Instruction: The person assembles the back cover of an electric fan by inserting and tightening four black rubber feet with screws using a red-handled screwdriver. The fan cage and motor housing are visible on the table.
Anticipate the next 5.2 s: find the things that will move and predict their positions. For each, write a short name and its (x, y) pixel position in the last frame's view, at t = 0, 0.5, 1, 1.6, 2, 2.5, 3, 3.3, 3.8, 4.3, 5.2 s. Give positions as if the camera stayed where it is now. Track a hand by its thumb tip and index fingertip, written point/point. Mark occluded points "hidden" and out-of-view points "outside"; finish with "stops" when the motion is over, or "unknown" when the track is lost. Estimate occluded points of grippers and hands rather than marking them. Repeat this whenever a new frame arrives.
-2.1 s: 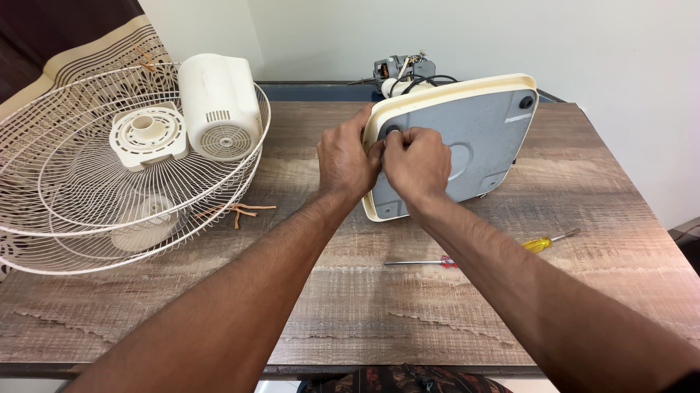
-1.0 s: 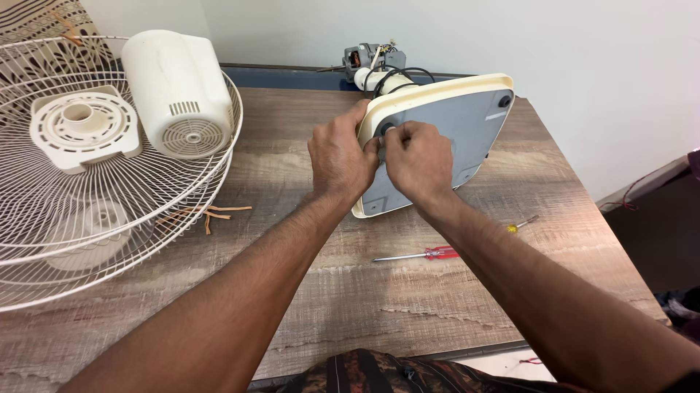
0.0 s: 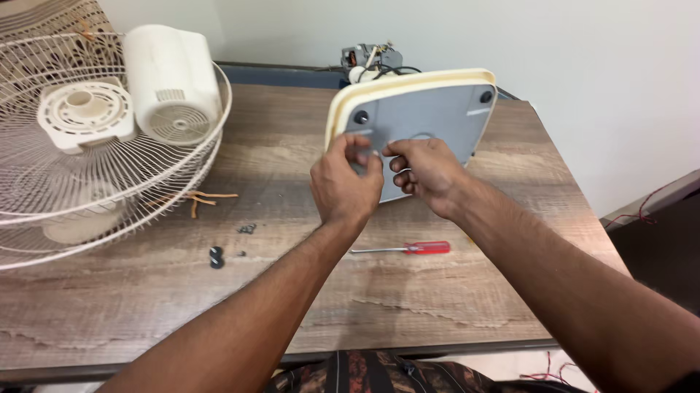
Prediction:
red-handled screwdriver: (407, 249) (413, 249) (406, 232) (440, 172) (422, 171) (418, 171) (417, 167) (417, 167) (414, 169) (412, 163) (412, 163)
left hand: (373, 159)/(359, 145) (403, 245)/(405, 257) (398, 229)/(402, 234) (368, 136)/(340, 124) (367, 128)/(348, 87) (365, 130)/(351, 94) (367, 132)/(350, 96) (367, 132)/(350, 96) (365, 132)/(350, 96) (365, 133)/(350, 96) (384, 134)/(397, 139)
right hand: (391, 146)/(386, 157) (420, 250)/(417, 231) (424, 240)/(420, 235) (437, 182)/(449, 174) (422, 184)/(431, 176) (417, 185)/(428, 178) (418, 182)/(428, 176) (418, 181)/(427, 176) (412, 184)/(427, 175) (417, 172)/(429, 170) (421, 152)/(412, 175)

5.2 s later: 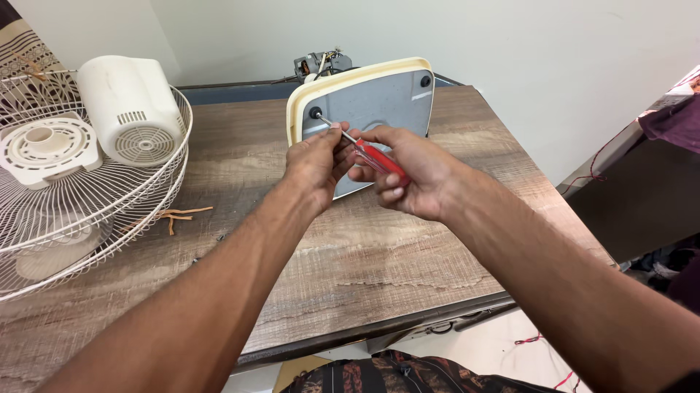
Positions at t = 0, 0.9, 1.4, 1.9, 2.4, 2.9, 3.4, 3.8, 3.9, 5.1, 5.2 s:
right hand: (364, 133)/(361, 155) (388, 160)/(370, 175) (376, 177)/(389, 152) (393, 162)/(380, 173) (375, 172)/(391, 145) (385, 162)/(393, 165) (377, 174)/(393, 140) (396, 151)/(381, 176) (406, 160)/(389, 175) (402, 142)/(371, 181) (376, 153)/(401, 144)

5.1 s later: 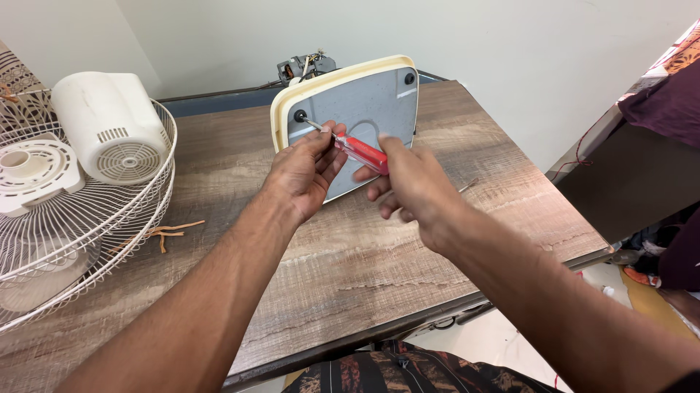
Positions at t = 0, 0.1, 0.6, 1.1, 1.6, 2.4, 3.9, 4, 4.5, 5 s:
red-handled screwdriver: (340, 141) (342, 141) (341, 141) (339, 136) (341, 130) (342, 136) (335, 131) (336, 129) (350, 140) (376, 196)
left hand: (327, 130)/(335, 127) (326, 130)/(335, 128) (324, 130)/(334, 126) (326, 127)/(335, 132) (307, 126)/(279, 89) (308, 130)/(290, 97) (306, 128)/(286, 96) (303, 128)/(283, 95) (316, 126)/(305, 136) (333, 211)/(334, 219)
right hand: (387, 142)/(360, 182) (363, 154)/(387, 144) (359, 152)/(359, 178) (350, 156)/(370, 137) (348, 150)/(366, 134) (355, 159)/(371, 143) (346, 142)/(354, 166) (348, 140)/(357, 161) (362, 155)/(371, 155) (385, 210)/(380, 193)

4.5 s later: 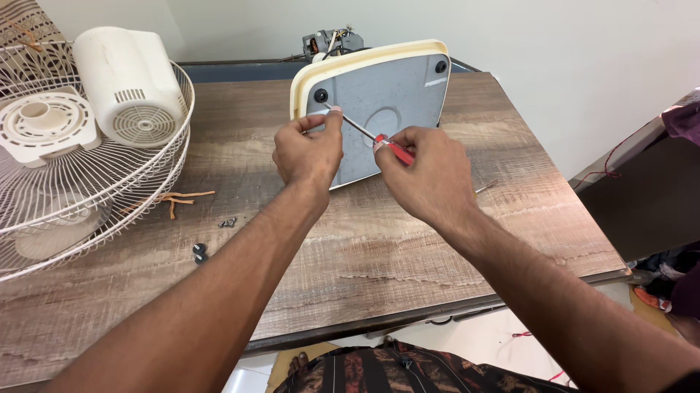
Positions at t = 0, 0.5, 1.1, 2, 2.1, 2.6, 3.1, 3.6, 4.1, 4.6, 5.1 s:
red-handled screwdriver: (375, 139) (394, 199) (391, 223) (389, 215) (385, 216) (345, 223) stops
black rubber foot: (201, 259) (201, 259) (201, 259) (201, 259) (201, 259) (201, 259) (208, 256) (214, 257) (241, 231) (317, 201) (419, 172)
left hand: (339, 117)/(327, 125) (346, 205)/(345, 213) (341, 235)/(342, 241) (342, 236)/(342, 244) (342, 237)/(343, 245) (294, 236)/(294, 238) (205, 263)/(197, 254) (209, 264)/(206, 256) (241, 236)/(243, 240) (310, 197)/(313, 213) (404, 185)/(398, 188)
right hand: (383, 154)/(392, 154) (399, 211)/(397, 192) (387, 229)/(382, 217) (388, 233)/(385, 220) (389, 234)/(383, 220) (344, 212)/(343, 204) (233, 244)/(234, 238) (220, 256)/(218, 252) (252, 233)/(248, 229) (322, 206)/(323, 199) (418, 174)/(422, 175)

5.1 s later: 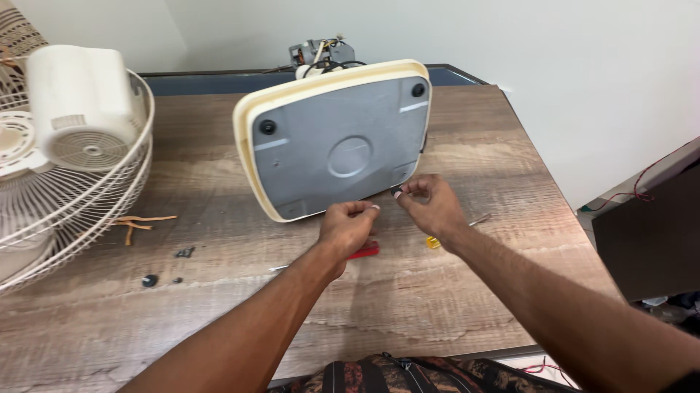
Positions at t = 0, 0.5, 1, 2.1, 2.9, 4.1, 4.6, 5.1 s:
red-handled screwdriver: (355, 252) (355, 252) (355, 252) (355, 252) (355, 252) (355, 252) (355, 252) (342, 263)
fan base with grey bottom plate: (339, 142) (340, 135) (341, 130) (340, 128) (339, 127) (338, 130) (345, 145) (345, 145)
black rubber foot: (398, 192) (409, 181) stops
left hand: (376, 208)/(373, 210) (400, 159)/(397, 94) (393, 158)/(431, 77) (391, 156)/(422, 88) (388, 152)/(421, 89) (391, 153)/(424, 88) (378, 203)/(364, 195) (360, 253)/(357, 259)
right hand: (395, 196)/(402, 196) (414, 186)/(413, 179) (411, 185)/(411, 180) (414, 185)/(414, 178) (410, 179)/(412, 176) (413, 177)/(405, 189) (399, 204)/(400, 195) (369, 259)/(362, 243)

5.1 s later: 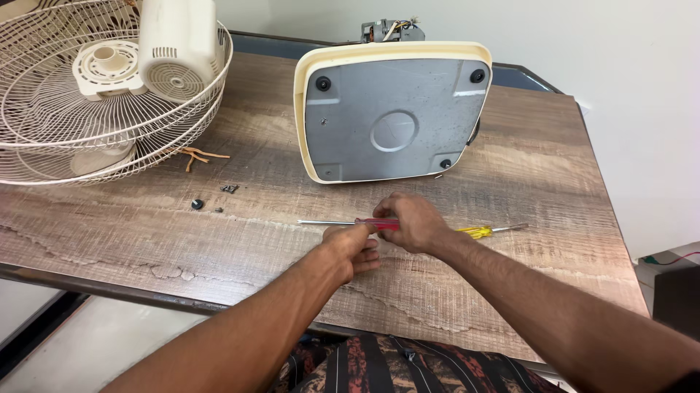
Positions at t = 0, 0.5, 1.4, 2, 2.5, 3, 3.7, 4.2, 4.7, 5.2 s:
red-handled screwdriver: (355, 224) (379, 205) (444, 205) (438, 208) (423, 184) (405, 177) (441, 182) (480, 195) (488, 203) (482, 203)
left hand: (377, 228)/(373, 234) (377, 205)/(382, 217) (420, 195)/(427, 202) (411, 197)/(424, 198) (420, 185)/(426, 189) (419, 185)/(413, 195) (439, 177)/(426, 186) (454, 184)/(458, 180) (456, 196)/(454, 189) (456, 202)/(453, 195)
right hand: (384, 236)/(381, 220) (403, 222)/(404, 203) (440, 233)/(445, 216) (430, 238)/(437, 222) (418, 228)/(427, 214) (414, 222)/(422, 216) (425, 224)/(438, 221) (459, 222)/(454, 224) (471, 222)/(466, 226) (467, 225)/(460, 233)

